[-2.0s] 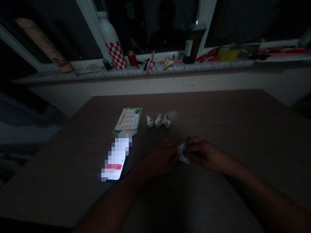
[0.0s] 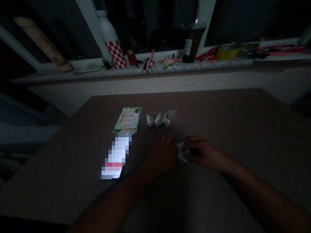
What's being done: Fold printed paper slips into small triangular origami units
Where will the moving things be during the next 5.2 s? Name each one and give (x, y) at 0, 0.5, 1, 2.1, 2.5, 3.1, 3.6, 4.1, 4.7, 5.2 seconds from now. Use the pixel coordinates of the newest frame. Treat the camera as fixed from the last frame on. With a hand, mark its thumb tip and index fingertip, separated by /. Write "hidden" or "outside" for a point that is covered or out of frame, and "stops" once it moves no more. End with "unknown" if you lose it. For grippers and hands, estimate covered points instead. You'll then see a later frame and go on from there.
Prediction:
left hand: (178, 150)/(175, 149) (178, 150)/(175, 150) (178, 150)/(175, 149) (178, 150)/(175, 149) (178, 149)/(175, 149) (179, 150)/(175, 150) (181, 157)/(175, 151) (175, 152)/(173, 152) (183, 159)/(174, 152) (179, 157)/(173, 152)

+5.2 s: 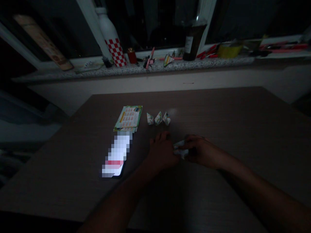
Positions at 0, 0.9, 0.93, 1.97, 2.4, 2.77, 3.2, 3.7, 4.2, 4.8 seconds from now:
folded printed paper slip: (180, 150) (180, 150) (180, 150) (181, 141) (183, 143) (183, 144) (185, 147) (184, 145) (185, 145) (184, 151)
left hand: (179, 155)/(173, 150) (171, 149)/(170, 147) (173, 150)/(172, 147) (179, 149)/(180, 149) (180, 149)/(182, 147) (182, 153)/(182, 152) (185, 155)/(182, 156) (170, 144)/(170, 146) (182, 151)/(185, 150) (182, 151)/(183, 150)
right hand: (186, 157)/(177, 151) (188, 156)/(180, 145) (188, 156)/(180, 145) (187, 150)/(183, 150) (189, 150)/(187, 148) (188, 155)/(187, 154) unknown

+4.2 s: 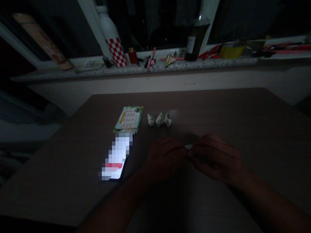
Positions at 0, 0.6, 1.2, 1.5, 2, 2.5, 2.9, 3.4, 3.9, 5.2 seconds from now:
folded printed paper slip: (189, 149) (188, 156) (182, 155) (182, 156) (189, 150) (192, 143) (187, 141) (182, 129) (188, 140) (180, 134)
left hand: (185, 156)/(188, 154) (185, 156)/(187, 155) (180, 149)/(178, 145) (181, 150)/(180, 145) (178, 150)/(178, 152) (181, 153)/(180, 157) (180, 151)/(179, 156) (176, 140)/(177, 144) (180, 149)/(178, 155) (176, 146)/(173, 152)
right hand: (195, 157)/(193, 155) (193, 154)/(193, 155) (191, 148)/(188, 143) (185, 151)/(183, 146) (187, 148)/(188, 138) (186, 148)/(191, 129) (193, 142)/(197, 125) (194, 144)/(199, 124) (187, 147)/(193, 127) (199, 137)/(204, 127)

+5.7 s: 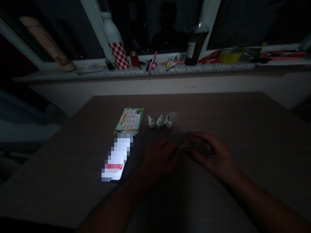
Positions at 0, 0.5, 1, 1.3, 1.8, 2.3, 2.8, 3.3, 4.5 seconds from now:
folded printed paper slip: (187, 146) (182, 149) (179, 153) (179, 153) (180, 154) (182, 154) (182, 155) (182, 154) (185, 154)
left hand: (177, 151)/(177, 150) (174, 143)/(174, 136) (176, 163)/(177, 150) (177, 161)/(177, 154) (177, 155)/(177, 155) (177, 151)/(175, 152) (177, 151)/(175, 151) (176, 152)/(175, 151) (187, 154)/(175, 149)
right hand: (192, 148)/(192, 137) (185, 154)/(183, 142) (186, 161)/(181, 153) (185, 162)/(179, 156) (184, 156)/(181, 155) (183, 153)/(180, 151) (184, 152)/(181, 152) (179, 154)/(179, 151) (190, 154)/(181, 149)

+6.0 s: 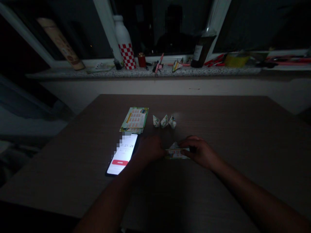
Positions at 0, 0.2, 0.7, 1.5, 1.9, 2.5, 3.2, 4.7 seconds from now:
folded printed paper slip: (176, 151) (176, 152) (180, 152) (197, 144) (197, 144) (197, 146) (196, 148) (190, 149)
left hand: (167, 152)/(161, 154) (164, 153)/(162, 153) (172, 153)/(171, 150) (183, 143)/(183, 141) (187, 146)/(184, 147) (186, 146)/(185, 153) (186, 146)/(178, 156) (185, 145)/(185, 150)
right hand: (182, 151)/(178, 147) (183, 151)/(179, 144) (181, 153)/(178, 142) (195, 144)/(199, 136) (194, 145)/(198, 137) (193, 146)/(195, 138) (195, 148)/(196, 138) (197, 146)/(193, 142)

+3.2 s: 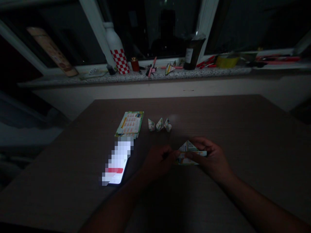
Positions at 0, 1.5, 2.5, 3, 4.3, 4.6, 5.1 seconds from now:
folded printed paper slip: (189, 153) (182, 155) (182, 158) (181, 159) (183, 162) (182, 164) (178, 157)
left hand: (178, 152)/(171, 162) (178, 151)/(178, 155) (180, 154)/(180, 157) (180, 154)/(179, 158) (175, 168)/(178, 158) (174, 170)/(174, 161) (173, 165)/(175, 160)
right hand: (187, 154)/(188, 143) (188, 151)/(185, 148) (198, 151)/(202, 175) (190, 153)/(197, 166) (184, 153)/(178, 148) (187, 161)/(184, 155) (186, 166)/(178, 158)

